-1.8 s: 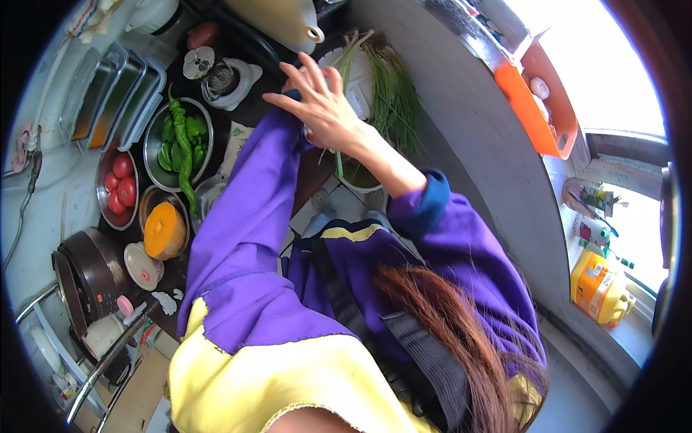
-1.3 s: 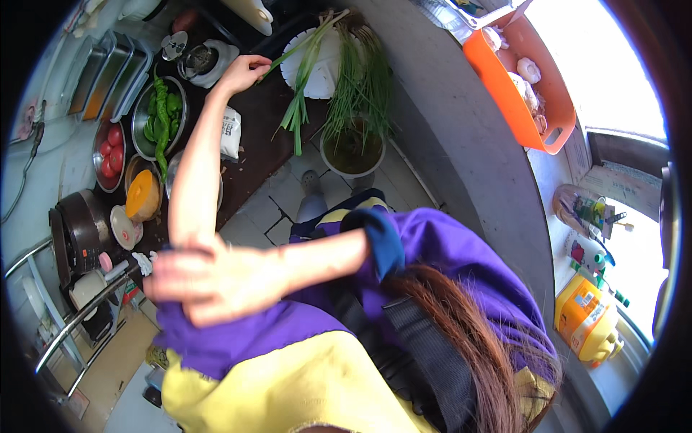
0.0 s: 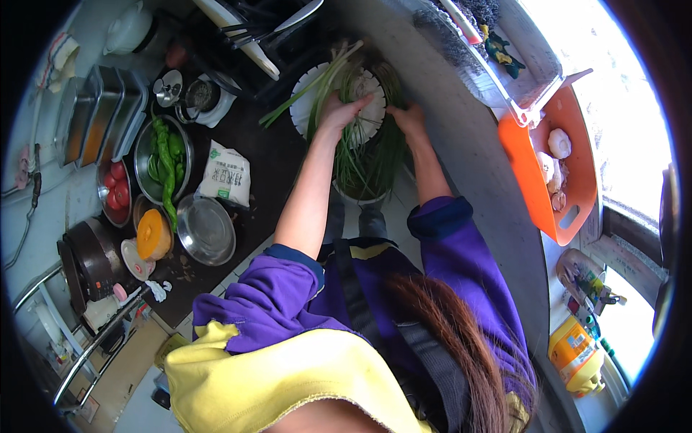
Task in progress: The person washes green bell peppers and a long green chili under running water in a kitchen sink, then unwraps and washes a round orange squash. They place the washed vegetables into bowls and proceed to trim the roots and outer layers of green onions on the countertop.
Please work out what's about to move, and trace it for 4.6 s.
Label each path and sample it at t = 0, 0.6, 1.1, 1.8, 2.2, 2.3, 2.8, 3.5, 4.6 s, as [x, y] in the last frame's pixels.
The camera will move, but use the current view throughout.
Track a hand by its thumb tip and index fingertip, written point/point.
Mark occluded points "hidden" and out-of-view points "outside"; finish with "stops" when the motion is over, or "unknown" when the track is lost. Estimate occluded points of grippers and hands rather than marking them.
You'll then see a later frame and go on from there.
bunch of green onions with white roots: [348, 119] [320, 130] [307, 167] [387, 204] [338, 234] [337, 226] [380, 202] [376, 207] [400, 214]
large bundle of thin green onions: [394, 119] [394, 130] [362, 130] [356, 140] stops
a few thin green onion stalks: hidden hidden hidden [407, 191] [428, 206] [426, 204] [410, 189] [402, 194] [422, 206]
left hand: [367, 97]/[359, 93] [334, 119]/[345, 117] [304, 155]/[319, 141] [395, 209]/[396, 187] [358, 221]/[354, 210] [364, 213]/[363, 203] [403, 203]/[400, 192] [399, 199]/[402, 194] [419, 212]/[417, 213]
right hand: [386, 107]/[397, 102] [389, 114]/[396, 103] [365, 116]/[386, 103] [404, 214]/[401, 204] [442, 194]/[440, 190] [441, 189]/[439, 185] [413, 197]/[407, 189] [409, 199]/[402, 194] [421, 225]/[420, 204]

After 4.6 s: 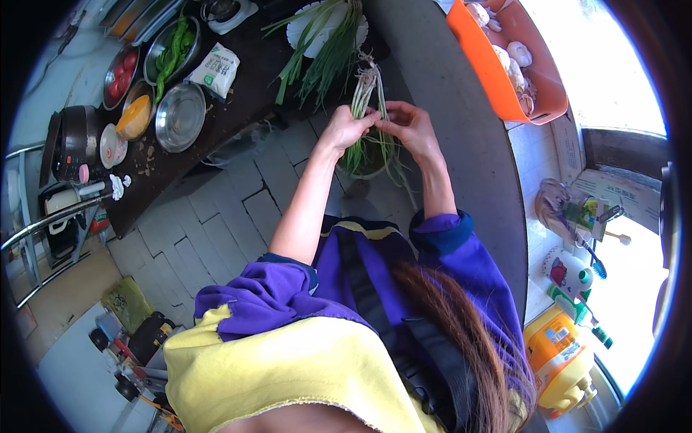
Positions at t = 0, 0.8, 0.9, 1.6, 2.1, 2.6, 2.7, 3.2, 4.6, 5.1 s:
bunch of green onions with white roots: [360, 117] [368, 137] [364, 134] [340, 131] [366, 153] [365, 146] [367, 147] [370, 149] [353, 143] [348, 143]
a few thin green onion stalks: [383, 108] [383, 146] [383, 147] [421, 178] [393, 159] [386, 144] [387, 145] [392, 144] [403, 151] [433, 176]
left hand: [379, 115]/[378, 120] [375, 143]/[370, 143] [372, 135]/[368, 137] [355, 124]/[356, 124] [386, 148]/[384, 151] [386, 144]/[386, 146] [387, 143]/[387, 145] [394, 152]/[391, 150] [373, 147]/[371, 148] [370, 145]/[369, 146]
right hand: [378, 123]/[381, 108] [383, 157]/[381, 151] [386, 158]/[383, 154] [423, 185]/[416, 185] [398, 158]/[387, 161] [399, 154]/[389, 155] [397, 153]/[389, 154] [394, 159]/[394, 160] [400, 163]/[398, 161] [423, 173]/[421, 175]

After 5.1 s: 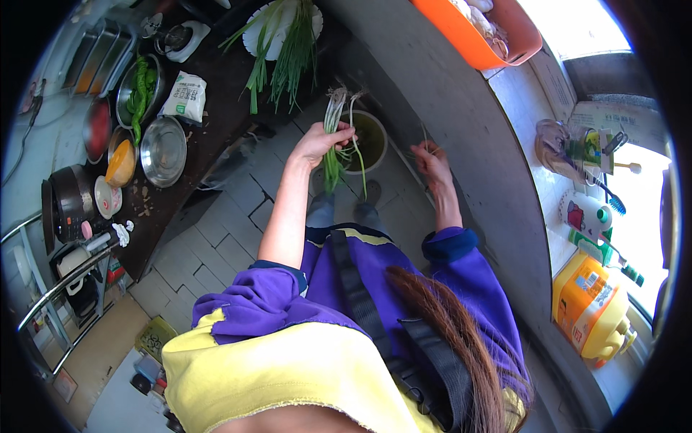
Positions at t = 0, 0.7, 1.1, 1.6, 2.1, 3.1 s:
bunch of green onions with white roots: [331, 134] [350, 132] [351, 128] [321, 121] [353, 145] [338, 126]
a few thin green onion stalks: [426, 146] [407, 138] [411, 143] [424, 157] [417, 157] [407, 150]
left hand: [353, 130]/[353, 132] [371, 122]/[371, 125] [372, 133]/[370, 132] [338, 115]/[337, 117] [370, 136]/[371, 143] [357, 114]/[357, 121]
right hand: [415, 146]/[413, 148] [381, 144]/[380, 148] [387, 143]/[386, 148] [408, 158]/[406, 162] [399, 153]/[397, 157] [386, 151]/[387, 157]

